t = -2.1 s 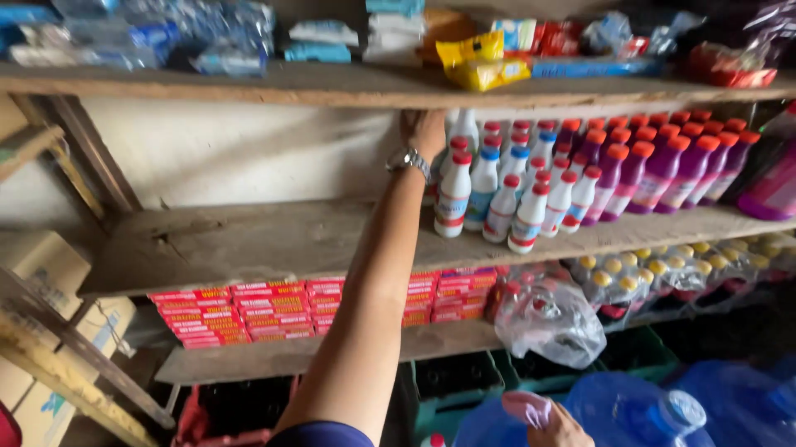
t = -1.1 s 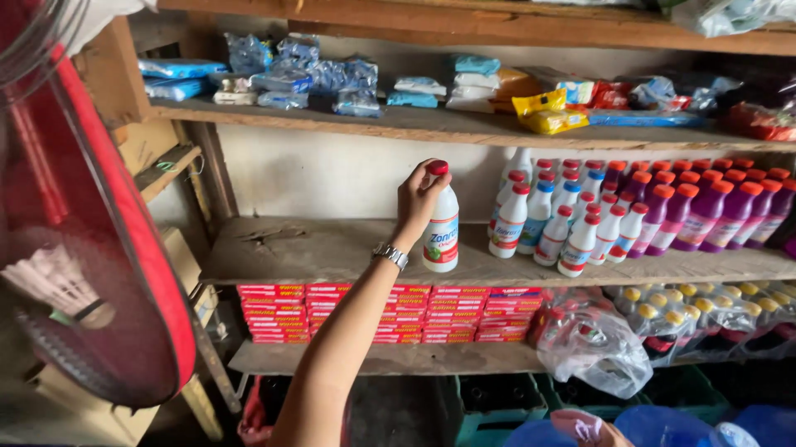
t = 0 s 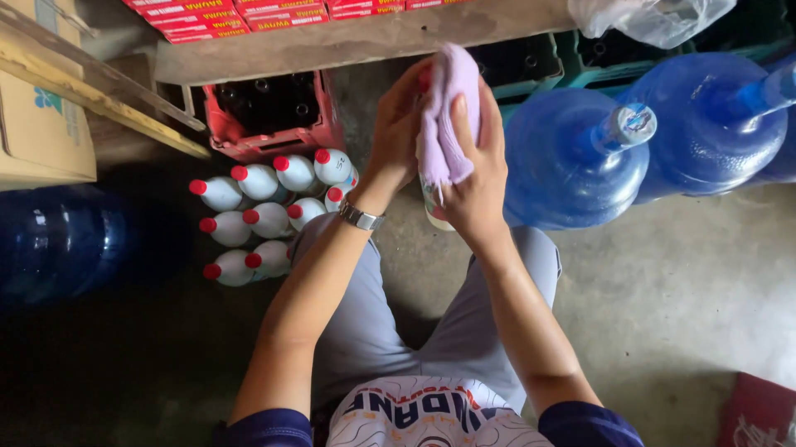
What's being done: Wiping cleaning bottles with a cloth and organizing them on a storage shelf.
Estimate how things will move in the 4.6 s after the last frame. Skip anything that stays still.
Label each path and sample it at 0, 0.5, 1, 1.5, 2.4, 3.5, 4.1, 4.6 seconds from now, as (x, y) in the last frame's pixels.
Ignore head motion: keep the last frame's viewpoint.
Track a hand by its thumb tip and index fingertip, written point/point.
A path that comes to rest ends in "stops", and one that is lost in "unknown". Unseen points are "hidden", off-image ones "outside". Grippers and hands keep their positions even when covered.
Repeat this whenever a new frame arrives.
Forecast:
lilac cleaning cloth: (448, 118) (469, 169) (414, 132) (428, 221) (412, 183) (428, 230) (469, 250) (476, 248)
white bleach bottle with red cap: (433, 155) (426, 158) (420, 196) (388, 151) (395, 164) (403, 178) (443, 253) (438, 230)
left hand: (433, 93)/(440, 63) (396, 91)/(390, 86) (413, 170)/(417, 150) (349, 131)/(390, 132) (378, 138)/(396, 143) (428, 201)/(376, 148) (450, 287)/(448, 219) (445, 255)/(442, 211)
right hand: (430, 143)/(456, 92) (421, 200)/(437, 149) (401, 143)/(416, 94) (410, 221)/(433, 187) (406, 189)/(426, 154) (451, 203)/(443, 188) (464, 246)/(463, 247) (458, 265)/(479, 222)

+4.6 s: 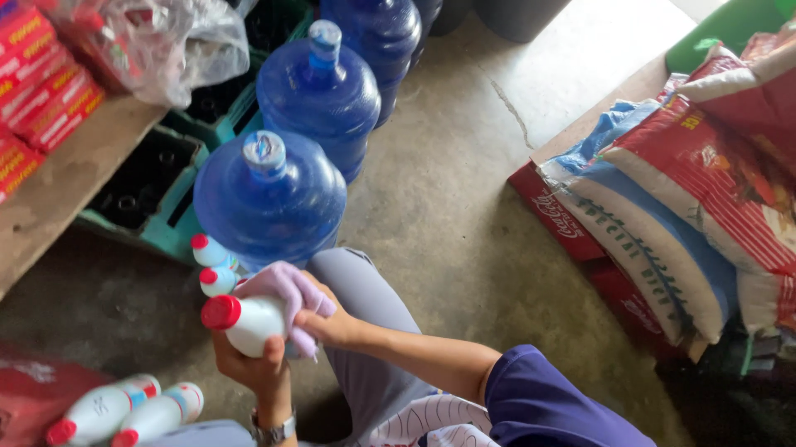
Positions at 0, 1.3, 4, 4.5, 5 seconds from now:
lilac cleaning cloth: (294, 298) (312, 393) hidden hidden hidden
white bleach bottle with red cap: (252, 323) (279, 303) (222, 202) stops
left hand: (277, 333)/(240, 307) (289, 305)/(257, 295) unknown
right hand: (296, 325)/(275, 279) (290, 391)/(296, 382) unknown

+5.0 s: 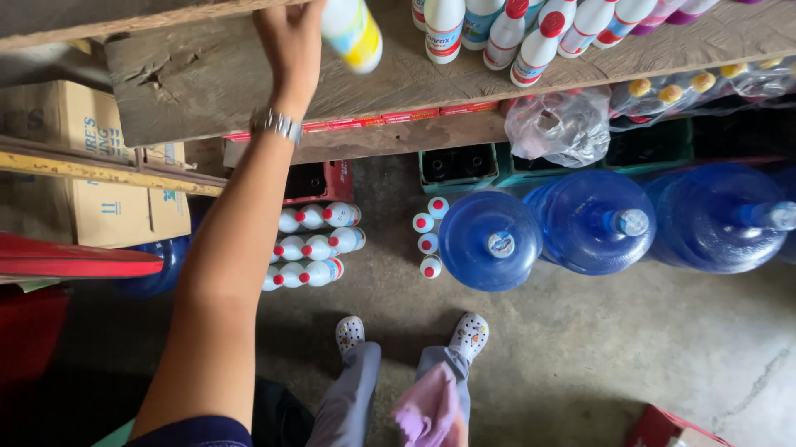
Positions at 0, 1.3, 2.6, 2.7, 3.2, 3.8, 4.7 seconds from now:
white bleach bottle with green cap and yellow label: (351, 30) outside outside outside outside outside outside

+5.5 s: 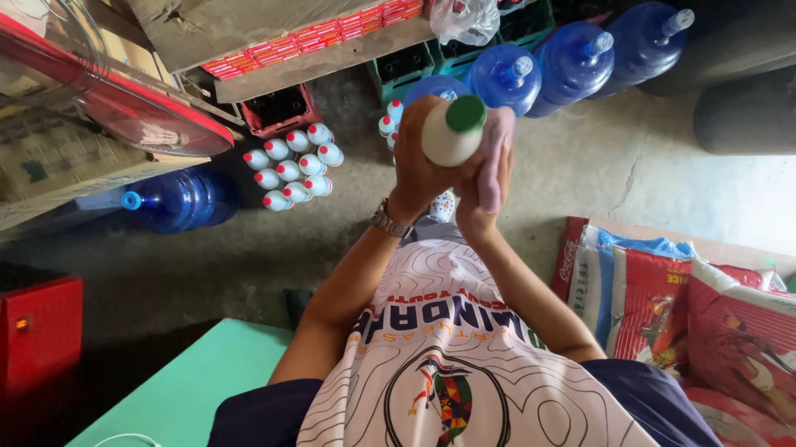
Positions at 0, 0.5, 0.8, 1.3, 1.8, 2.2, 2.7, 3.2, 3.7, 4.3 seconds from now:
lilac cleaning cloth: (494, 155) (482, 147) (526, 206) (528, 213) (498, 223) (471, 238) (469, 249) (496, 212) (505, 199) (514, 197)
white bleach bottle with green cap and yellow label: (451, 133) (461, 176) (472, 211) (501, 194) (446, 163) (442, 150) stops
left hand: (474, 154)/(420, 100) (479, 193)/(457, 150) (482, 225)/(478, 186) (496, 220)/(500, 190) (450, 182)/(444, 166) (446, 167)/(443, 153) (438, 188)/(426, 175) (378, 267)/(369, 272) (411, 20)/(397, 12) outside
right hand: (476, 157)/(499, 121) (469, 146)/(462, 127) (504, 196)/(494, 186) (523, 205)/(515, 193) (504, 215)/(494, 215) (477, 231)/(470, 233) (481, 238)/(469, 244) (530, 195)/(490, 200) (551, 193)/(505, 186) (537, 194)/(521, 190)

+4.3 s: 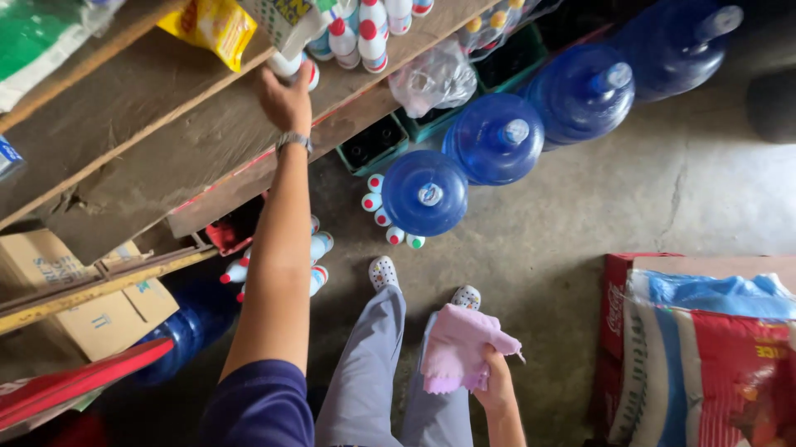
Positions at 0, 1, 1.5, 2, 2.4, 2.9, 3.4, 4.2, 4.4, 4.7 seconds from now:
lilac cleaning cloth: (460, 349) (450, 441) (492, 427) (529, 405) outside (499, 373) (533, 383) outside outside (526, 345)
white bleach bottle with red cap: (294, 67) (455, 352) (469, 413) (476, 419) (460, 378) (464, 386) (488, 426) (454, 342) (467, 381) (481, 378)
left hand: (307, 62)/(270, 59) (429, 358)/(454, 318) (443, 373)/(477, 365) (454, 386)/(466, 365) (424, 340)/(445, 348) (477, 403)/(455, 357) (468, 412)/(494, 382) (448, 365)/(473, 340) (453, 397)/(455, 360) (457, 362)/(486, 353)
right hand: (487, 347)/(471, 330) outside outside/(495, 429) outside/(524, 387) outside/(485, 438) (502, 424)/(496, 370) (512, 430)/(518, 377) outside outside (508, 403)/(521, 341)

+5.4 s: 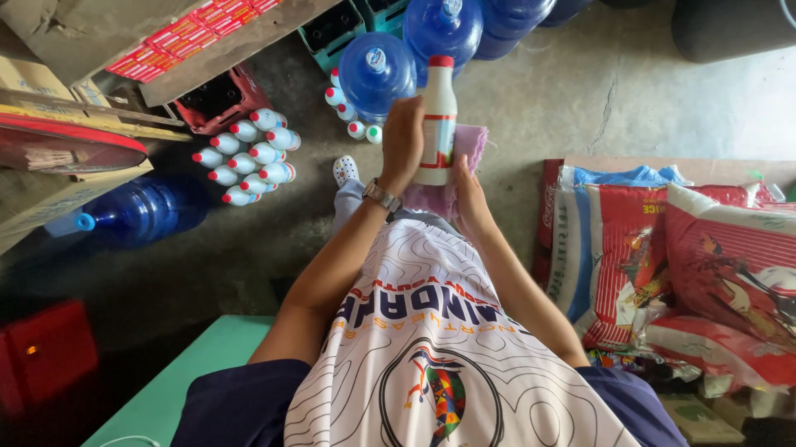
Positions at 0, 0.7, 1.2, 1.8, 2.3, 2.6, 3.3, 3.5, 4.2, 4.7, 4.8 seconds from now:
lilac cleaning cloth: (453, 168) (477, 124) (455, 144) (424, 173) (437, 171) (444, 169) (452, 136) (433, 148) (390, 159) (394, 131) (396, 126)
white bleach bottle with red cap: (437, 124) (445, 184) (414, 164) (381, 183) (380, 162) (399, 162) (412, 103) (388, 61) (348, 113) (347, 105) (347, 105)
left hand: (416, 102)/(426, 103) (420, 176)/(438, 183) (434, 195)/(412, 169) (402, 206)/(376, 164) (406, 183)/(376, 146) (418, 179)/(395, 150) (424, 124)/(408, 102) (396, 83)/(381, 61) (355, 123)/(348, 111) (340, 109)/(333, 96) (338, 89)/(336, 86)
right hand: (466, 162)/(449, 175) (491, 117)/(465, 115) (458, 166)/(441, 180) (435, 175)/(415, 170) (449, 166)/(434, 164) (446, 174)/(441, 164) (449, 128)/(449, 135) (430, 139)/(434, 144) (388, 166)/(394, 160) (387, 139)/(383, 127) (388, 131)/(381, 123)

